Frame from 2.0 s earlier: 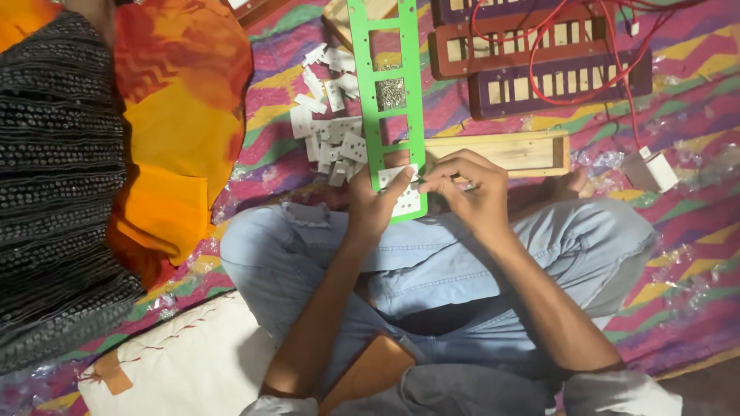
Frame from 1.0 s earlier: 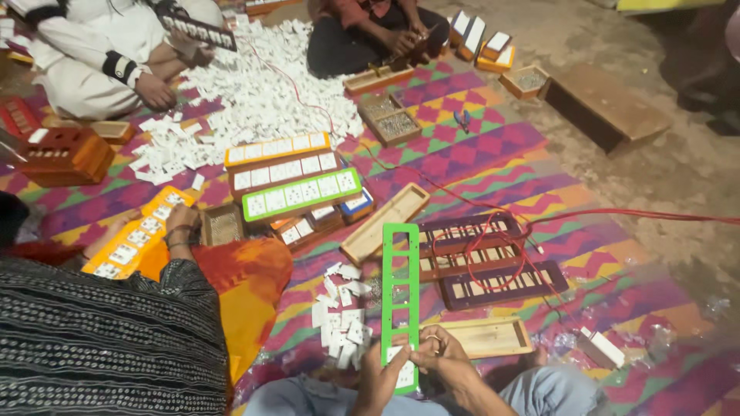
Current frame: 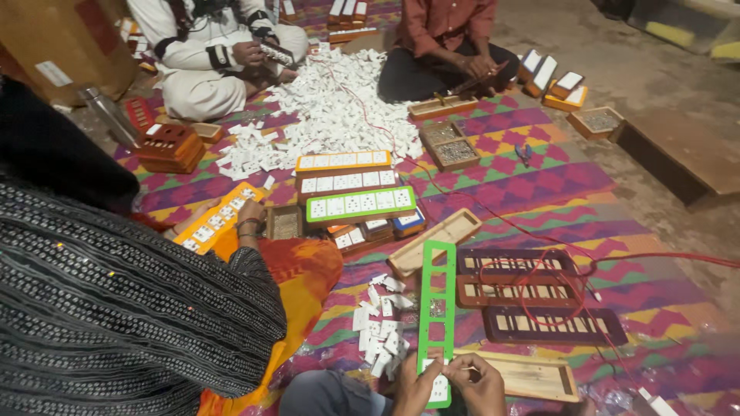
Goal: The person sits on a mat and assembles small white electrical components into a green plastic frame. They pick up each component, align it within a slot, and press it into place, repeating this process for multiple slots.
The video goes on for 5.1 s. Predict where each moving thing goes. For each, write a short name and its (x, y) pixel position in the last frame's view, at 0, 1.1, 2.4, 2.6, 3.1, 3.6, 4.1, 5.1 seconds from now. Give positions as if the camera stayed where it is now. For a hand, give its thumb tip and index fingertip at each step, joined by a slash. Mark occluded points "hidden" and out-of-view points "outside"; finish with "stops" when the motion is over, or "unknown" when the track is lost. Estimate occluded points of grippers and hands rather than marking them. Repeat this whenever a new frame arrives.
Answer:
green plastic switchboard frame with white modules: (436, 322) (429, 323) (429, 314) (423, 308) (405, 384) (409, 399) (400, 365) (401, 406)
left hand: (443, 355)/(442, 345) (435, 355)/(436, 348) (442, 366)/(434, 342) (450, 376)/(400, 336) outside/(469, 385) outside/(463, 380) (384, 335)/(407, 324) (375, 367)/(411, 365)
right hand: (441, 365)/(447, 363) (444, 362)/(449, 353) (444, 357)/(440, 345) (463, 349)/(459, 338) (463, 360)/(453, 366) (493, 340)/(478, 350) (487, 351)/(478, 359) (456, 336)/(455, 329)

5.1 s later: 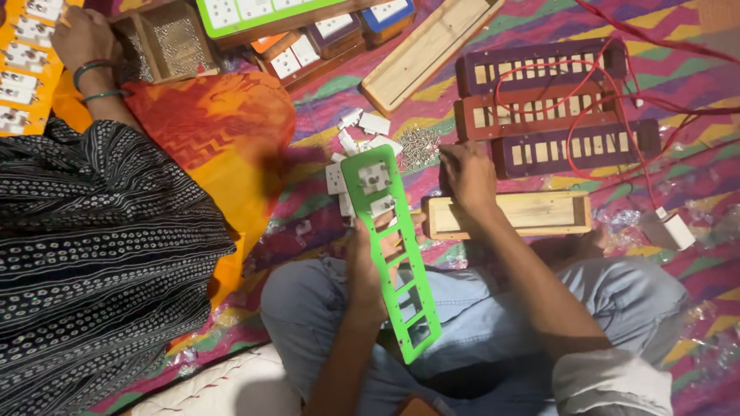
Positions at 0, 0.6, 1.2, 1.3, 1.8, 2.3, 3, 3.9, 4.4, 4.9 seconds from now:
green plastic switchboard frame with white modules: (392, 254) (409, 210) (424, 209) (427, 209) (423, 212) (426, 214) (426, 218) (422, 225) stops
left hand: (356, 222)/(398, 206) (383, 181)/(418, 173) (402, 173)/(436, 166) (407, 174)/(439, 172) (403, 180)/(427, 178) (401, 181)/(434, 177) (405, 183)/(433, 179) (400, 187)/(437, 192) (408, 190)/(434, 194) (409, 189)/(438, 194)
right hand: (444, 156)/(443, 147) (438, 129)/(440, 130) (460, 178)/(455, 172) (455, 184)/(449, 174) (444, 188)/(440, 180) (445, 187)/(444, 179) (452, 190)/(450, 182) (444, 198)/(447, 188) (450, 193)/(450, 188) (453, 194)/(450, 189)

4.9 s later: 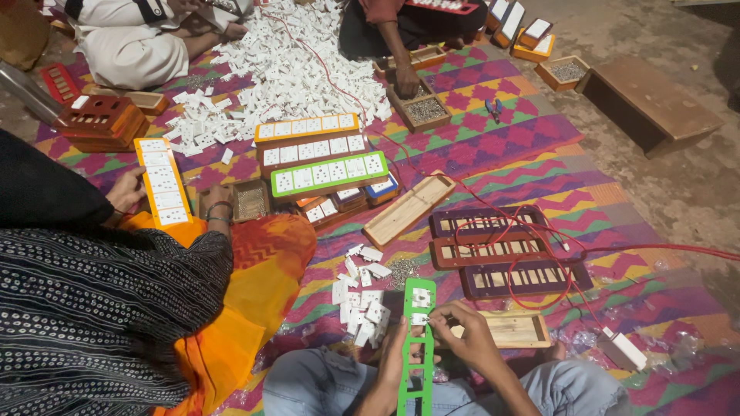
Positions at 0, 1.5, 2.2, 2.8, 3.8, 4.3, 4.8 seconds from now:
green plastic switchboard frame with white modules: (417, 356) (421, 383) (423, 392) (419, 378) (403, 368) (388, 373) (396, 367)
left hand: (401, 318)/(428, 328) (406, 343)/(435, 351) (405, 350)/(436, 356) (396, 330)/(429, 329) (377, 329)/(418, 328) (354, 340)/(394, 329) (369, 335)/(398, 325)
right hand: (437, 323)/(435, 319) (444, 340)/(444, 333) (443, 348)/(442, 336) (436, 335)/(436, 325) (463, 318)/(466, 312) (477, 354)/(478, 344) (448, 362)/(462, 357)

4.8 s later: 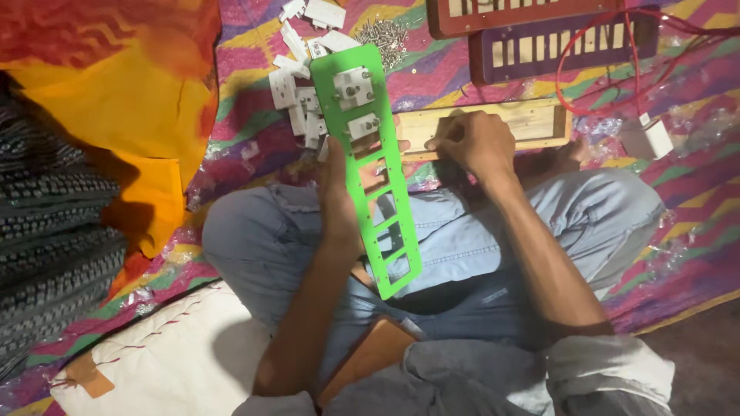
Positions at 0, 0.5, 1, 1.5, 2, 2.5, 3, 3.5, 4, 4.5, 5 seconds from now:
green plastic switchboard frame with white modules: (371, 176) (368, 163) (378, 165) (380, 146) (381, 145) (385, 145) (378, 117) (378, 124) (374, 133) stops
left hand: (330, 141)/(371, 116) (327, 123)/(361, 103) (338, 123)/(385, 114) (340, 89)/(378, 80) (344, 90)/(383, 89) (359, 100)/(402, 101) (359, 67)/(398, 68) (351, 74)/(396, 71) (347, 86)/(388, 87) stops
right hand: (430, 147)/(447, 139) (431, 131)/(444, 121) (429, 124)/(439, 121) (424, 118)/(430, 106) (430, 85)/(427, 77) (423, 83)/(422, 78) (407, 88)/(404, 79) (402, 90)/(403, 79) (398, 97)/(395, 88) stops

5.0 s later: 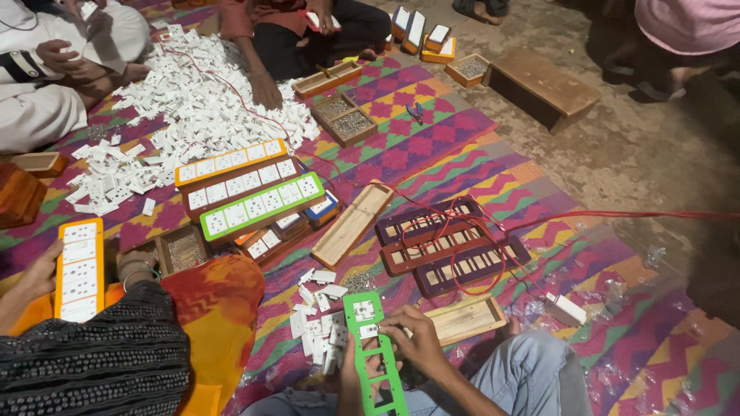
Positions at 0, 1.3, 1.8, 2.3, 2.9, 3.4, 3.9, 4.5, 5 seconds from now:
green plastic switchboard frame with white modules: (375, 363) (386, 402) (384, 401) (386, 403) (378, 401) (376, 397) (375, 395) (376, 397) (379, 401)
left hand: (349, 333)/(378, 329) (355, 356)/(388, 347) (350, 364)/(386, 353) (351, 366)/(389, 359) (341, 365)/(379, 354) (340, 364)/(376, 351) (337, 361)/(380, 351) (336, 362)/(377, 351) (347, 362)/(386, 351)
right hand: (384, 330)/(381, 325) (392, 354)/(392, 340) (394, 360)/(397, 347) (397, 358)/(396, 347) (385, 375)/(388, 360) (383, 373)/(386, 353) (386, 377)/(384, 347) (384, 375)/(383, 360) (386, 370)/(391, 360)

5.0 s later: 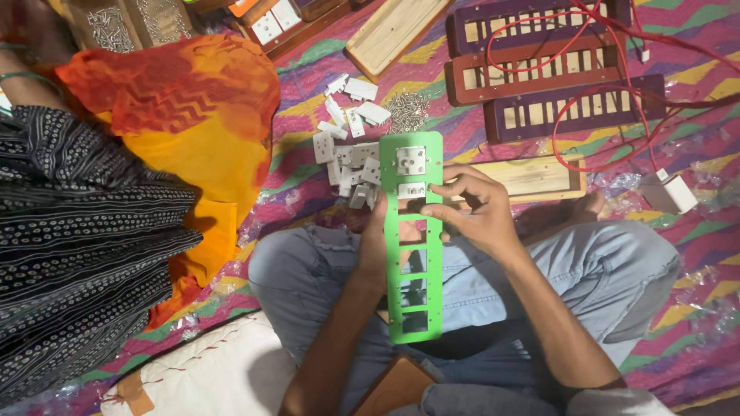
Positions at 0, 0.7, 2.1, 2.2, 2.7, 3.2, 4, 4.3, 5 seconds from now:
green plastic switchboard frame with white modules: (413, 237) (412, 237) (441, 214) (444, 215) (430, 220) (433, 203) (411, 193) (405, 182) (405, 171)
left hand: (382, 191)/(430, 187) (377, 190)/(422, 188) (362, 191)/(401, 155) (368, 193)/(405, 160) (407, 179)/(410, 179) (418, 168)/(425, 163) (372, 157)/(374, 156) (363, 155)/(359, 140) (360, 155)/(366, 142)
right hand: (427, 208)/(435, 199) (423, 207)/(430, 197) (445, 175)/(442, 145) (447, 175)/(443, 147) (424, 182)/(420, 156) (431, 167)/(421, 151) (446, 216)/(434, 189) (450, 196)/(449, 182) (457, 177)/(464, 158)

